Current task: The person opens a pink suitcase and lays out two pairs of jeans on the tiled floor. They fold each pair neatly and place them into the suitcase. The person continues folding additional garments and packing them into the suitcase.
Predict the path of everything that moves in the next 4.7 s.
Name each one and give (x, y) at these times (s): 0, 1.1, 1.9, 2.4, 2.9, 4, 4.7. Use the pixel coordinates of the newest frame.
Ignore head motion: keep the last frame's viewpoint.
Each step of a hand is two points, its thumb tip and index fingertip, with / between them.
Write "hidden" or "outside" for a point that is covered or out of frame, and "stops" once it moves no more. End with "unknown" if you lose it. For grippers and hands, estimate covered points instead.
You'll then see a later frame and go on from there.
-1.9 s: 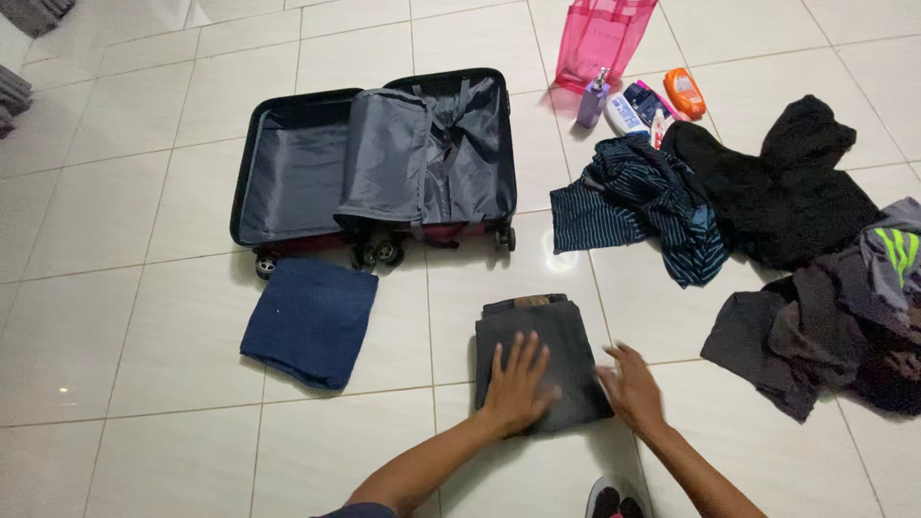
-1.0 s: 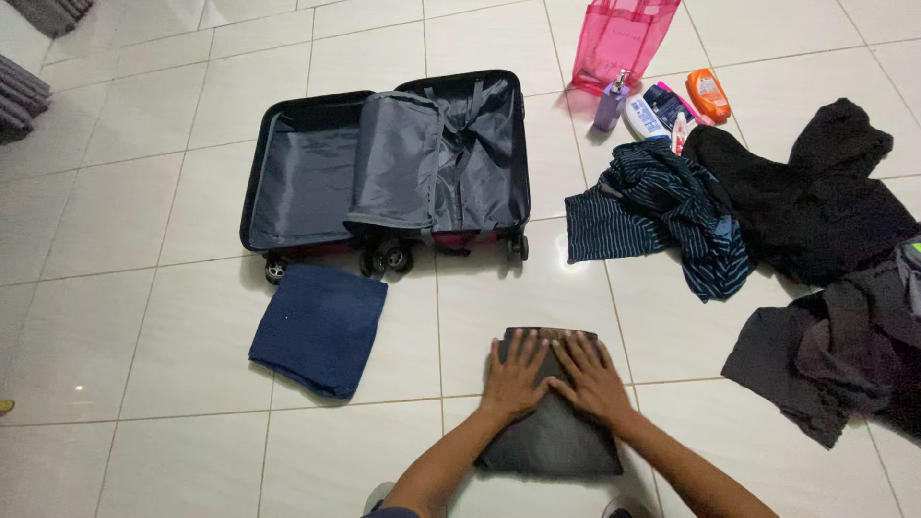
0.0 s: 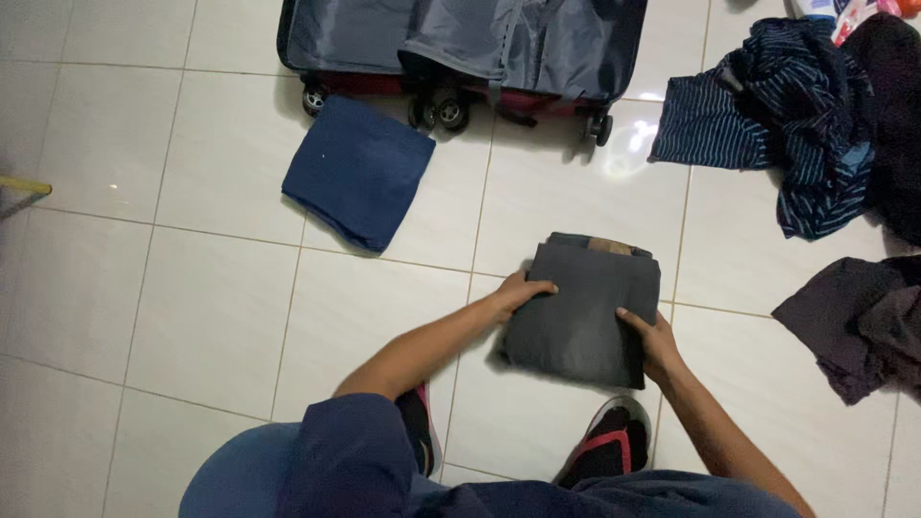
folded dark gray jeans: (584, 312) (481, 253) (484, 251) (493, 270) (478, 282) (280, 122) (294, 119)
left hand: (558, 290)/(540, 281) (447, 251)/(424, 252) (465, 233)/(455, 227) (465, 260)/(446, 250) (460, 262)/(454, 257) (265, 158)/(267, 152) (310, 157)/(292, 153)
right hand: (621, 312)/(628, 306) (526, 234)/(540, 214) (524, 229)/(541, 221) (550, 278)/(556, 243) (559, 278)/(563, 265) (399, 136)/(409, 115) (405, 140)/(432, 115)

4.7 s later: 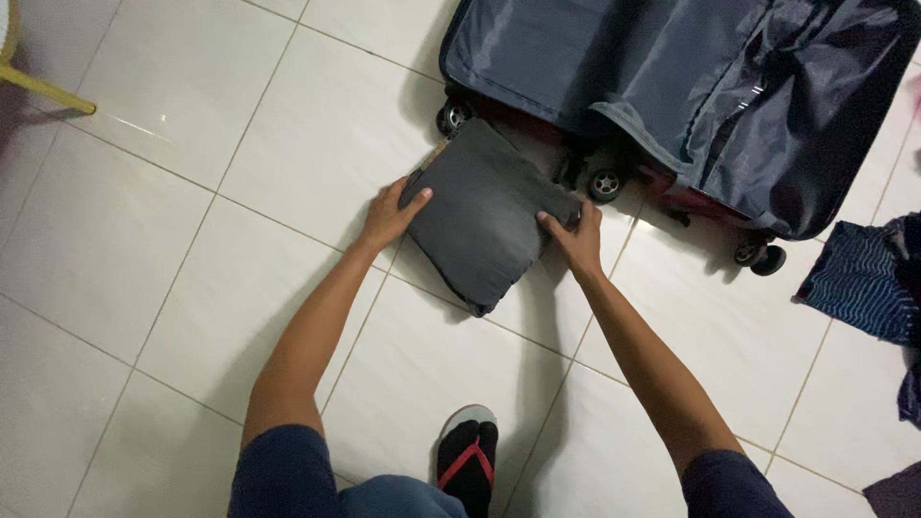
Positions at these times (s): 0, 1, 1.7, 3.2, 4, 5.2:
folded dark gray jeans: (484, 214) (482, 269) (594, 319) (790, 394) (772, 454) (591, 291)
folded blue jeans: hidden hidden (553, 234) (774, 435) stops
open pink suitcase with gray lining: (669, 94) (669, 94) (669, 94) (643, 162) (682, 278) (685, 242)
left hand: (428, 194)/(404, 176) (429, 263)/(417, 247) (522, 340)/(511, 294) (585, 274)/(583, 273) (650, 385)/(658, 363) (509, 238)/(547, 239)
right hand: (540, 215)/(575, 194) (548, 246)/(556, 223) (672, 286)/(673, 274) (687, 388)/(752, 333) (827, 437)/(881, 439) (659, 295)/(642, 250)

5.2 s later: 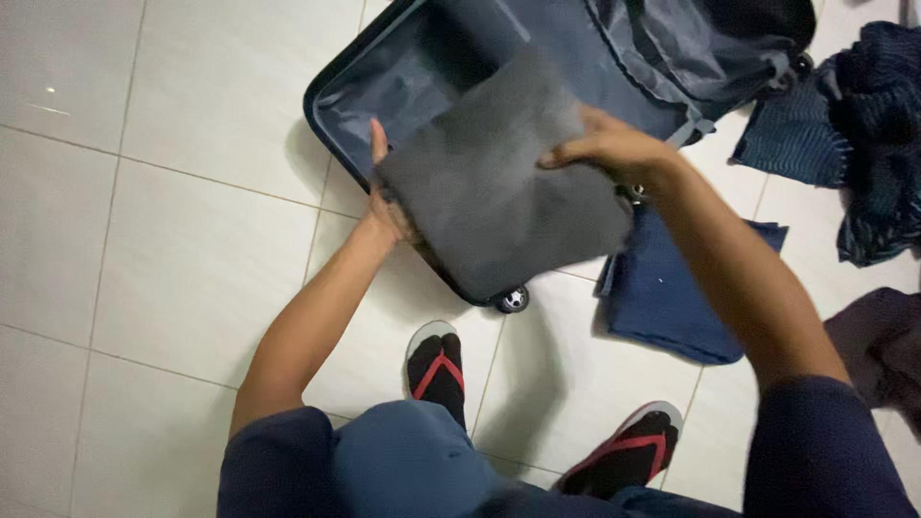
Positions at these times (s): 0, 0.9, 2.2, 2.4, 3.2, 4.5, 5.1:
folded dark gray jeans: (501, 176) (494, 195) (488, 196) (482, 200) (476, 191) (467, 239) (467, 239)
folded blue jeans: (676, 288) (676, 288) (676, 288) (676, 288) (676, 288) (744, 322) (647, 245)
left hand: (390, 131)/(445, 127) (466, 204)/(451, 160) (469, 211)/(445, 153) (456, 218)/(435, 151) (518, 248)/(549, 210) (634, 311)/(663, 205) (470, 269)/(519, 208)
right hand: (559, 164)/(547, 120) (553, 211)/(533, 147) (545, 225)/(509, 161) (552, 217)/(508, 164) (757, 226)/(797, 223) (782, 346)/(782, 291) (713, 221)/(713, 137)

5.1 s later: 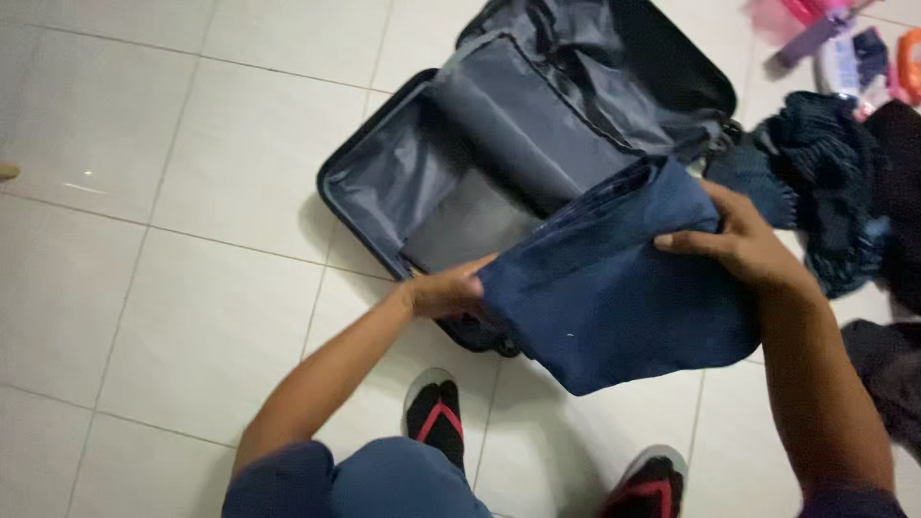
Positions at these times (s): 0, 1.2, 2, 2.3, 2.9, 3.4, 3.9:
folded blue jeans: (622, 281) (484, 259) (473, 255) (469, 256) (467, 260) stops
left hand: (486, 294)/(520, 259) (426, 268)/(418, 225) (542, 261)/(555, 247) (545, 277)/(553, 254) (546, 271)/(556, 239) (546, 295)/(559, 245) (530, 306)/(535, 274)
right hand: (660, 248)/(652, 196) (545, 253)/(525, 209) (593, 248)/(595, 240) (596, 244)/(597, 241) (577, 258)/(579, 235) (566, 257)/(582, 229) (491, 264)/(495, 232)

